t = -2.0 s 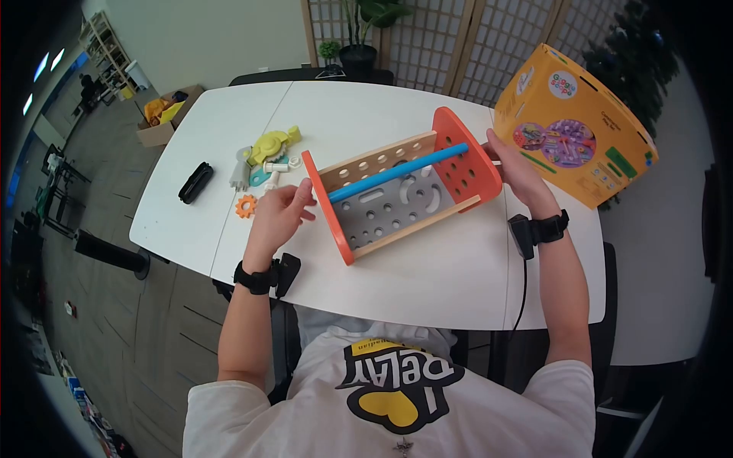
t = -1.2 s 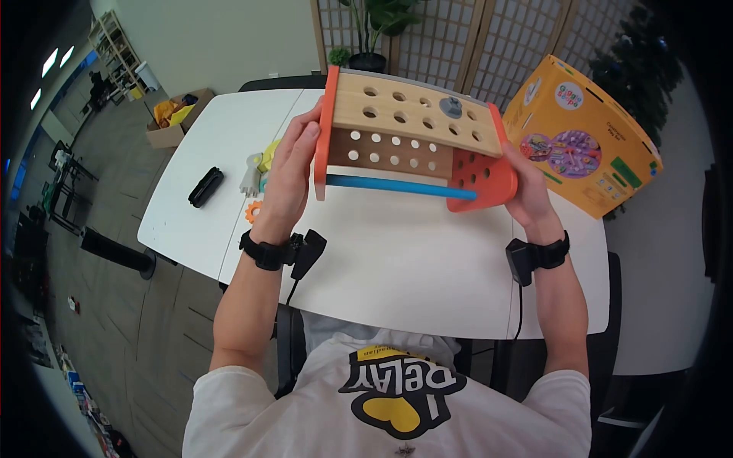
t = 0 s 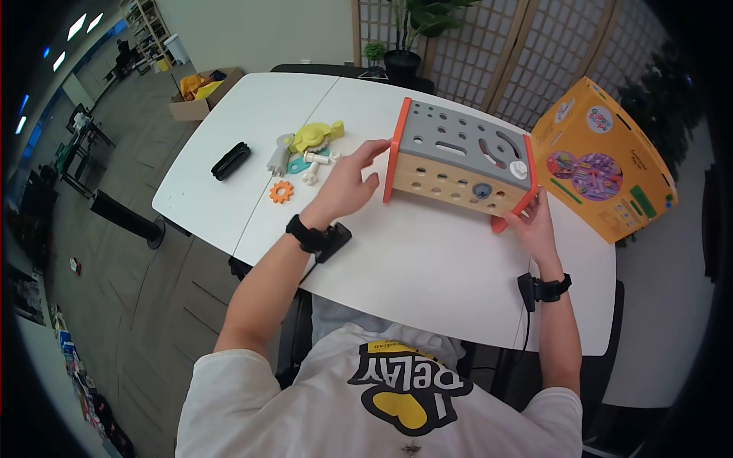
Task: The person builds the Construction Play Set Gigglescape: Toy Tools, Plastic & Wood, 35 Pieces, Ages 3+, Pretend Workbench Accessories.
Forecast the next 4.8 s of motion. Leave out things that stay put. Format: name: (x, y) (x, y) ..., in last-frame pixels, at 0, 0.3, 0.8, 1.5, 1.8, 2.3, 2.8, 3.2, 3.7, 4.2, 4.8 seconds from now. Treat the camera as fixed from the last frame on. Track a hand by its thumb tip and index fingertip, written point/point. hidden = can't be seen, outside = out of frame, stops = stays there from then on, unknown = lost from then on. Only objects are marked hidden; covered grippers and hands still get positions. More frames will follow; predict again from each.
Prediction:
orange gear: (281, 192) (281, 192) (281, 192) (277, 195) (291, 179) (335, 132) (388, 182) (436, 202) (443, 190) (446, 184) (448, 182)
white toy bolt: (317, 158) (317, 158) (302, 153) (281, 146) (288, 143) (319, 150) (390, 172) (437, 189) (441, 193) (441, 189) (442, 187)
left hand: (370, 175)/(387, 149) (305, 152)/(314, 145) (301, 154)/(307, 149) (277, 158)/(275, 146) (286, 155)/(282, 143) (309, 164)/(307, 143) (391, 202)/(376, 176) (434, 215)/(425, 192) (444, 207)/(453, 156) (437, 203)/(462, 153) (440, 194)/(458, 157)
right hand: (506, 214)/(520, 190) (538, 190)/(554, 184) (359, 243)/(363, 222) (288, 206)/(287, 198) (292, 223)/(292, 218) (346, 140)/(348, 118) (395, 203)/(402, 154) (439, 214)/(443, 201) (445, 207)/(449, 195) (447, 198)/(450, 189) (455, 206)/(462, 184)

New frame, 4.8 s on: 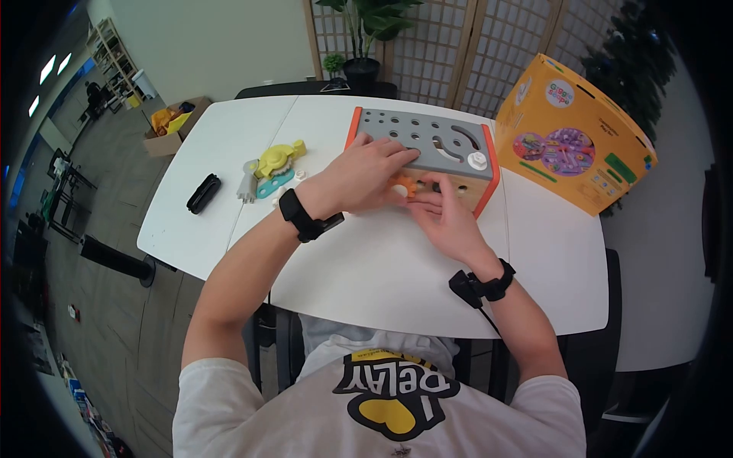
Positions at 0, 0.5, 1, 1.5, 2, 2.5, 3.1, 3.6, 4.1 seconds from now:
wooden toy toolbox workbench with orange ends: (424, 159) (417, 163) (412, 167) (402, 179) (402, 180) (403, 178) (419, 174) stops
orange gear: (404, 185) (387, 153) stops
white toy bolt: (400, 191) (388, 144) stops
white toy bolt: (279, 198) (279, 198) (279, 198) (279, 198) (279, 198) (279, 198) (294, 184) (340, 168) (349, 201)
yellow and gray toy saw: (274, 163) (275, 162) (272, 119) (315, 108) (346, 122) (328, 122) stops
left hand: (400, 198)/(412, 159) (255, 167)/(249, 149) (252, 137)/(249, 121) (331, 115)/(330, 86) (351, 130)/(340, 104) (302, 147)/(298, 133) (294, 191)/(294, 186) (344, 174)/(343, 162) (311, 175)/(310, 158)
right hand: (416, 208)/(421, 185) (473, 160)/(472, 142) (465, 167)/(455, 155) (457, 174)/(446, 163) (458, 174)/(447, 164) (466, 170)/(451, 160) (484, 154)/(477, 136) stops

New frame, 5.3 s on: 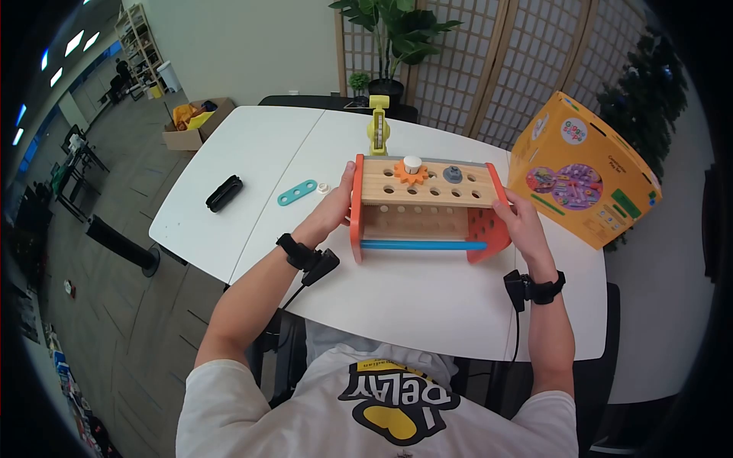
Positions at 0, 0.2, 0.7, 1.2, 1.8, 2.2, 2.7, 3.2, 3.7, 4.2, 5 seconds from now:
white toy nut: (323, 188) (323, 188) hidden hidden (385, 195) (392, 222) (387, 218) stops
left hand: (350, 161)/(365, 182) (353, 167)/(369, 190) (355, 178)/(348, 185) (330, 184)/(335, 177) (386, 213)/(378, 199) (362, 193)/(360, 180) (356, 206)/(355, 208) (356, 212)/(356, 211) stops
right hand: (494, 201)/(488, 193) (495, 200)/(487, 193) (503, 194)/(498, 193) (447, 217)/(449, 200) (395, 206)/(386, 185) (391, 232)/(396, 221) (388, 228)/(389, 218) (386, 220)/(386, 214) stops

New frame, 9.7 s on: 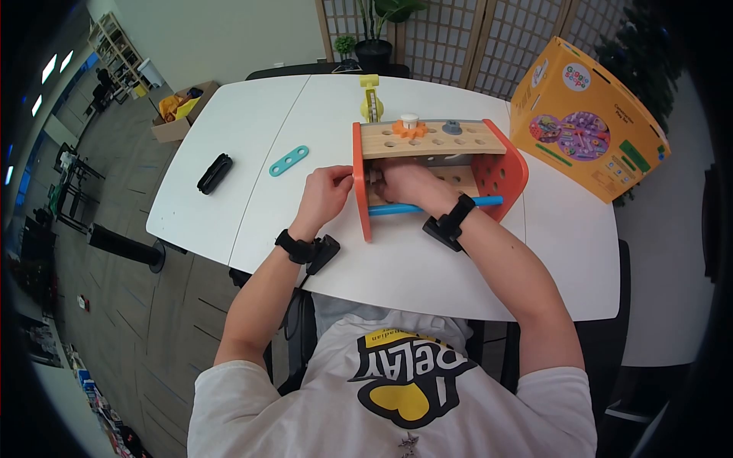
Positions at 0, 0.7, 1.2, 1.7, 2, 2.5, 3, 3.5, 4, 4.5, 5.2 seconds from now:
wooden toy toolbox workbench with orange ends: (434, 173) (434, 173) (434, 173) (434, 173) (434, 173) (434, 173) (434, 173) (437, 171) (431, 134) stops
left hand: (350, 178)/(353, 172) (350, 178)/(353, 172) (350, 178)/(354, 173) (351, 179)/(354, 172) (351, 179)/(354, 172) (352, 179)/(355, 172) (351, 166)/(352, 166) (362, 142)/(368, 147) (369, 161)/(356, 106) (359, 179)/(358, 130) (285, 171)/(283, 157)
right hand: (382, 186)/(377, 174) (381, 185)/(378, 174) (382, 182)/(376, 171) (385, 184)/(375, 173) (381, 185)/(377, 177) (387, 183)/(379, 177) (402, 189)/(401, 177) (509, 125)/(491, 141) (502, 148)/(504, 127) (489, 171)/(496, 132) (491, 158)/(500, 115)

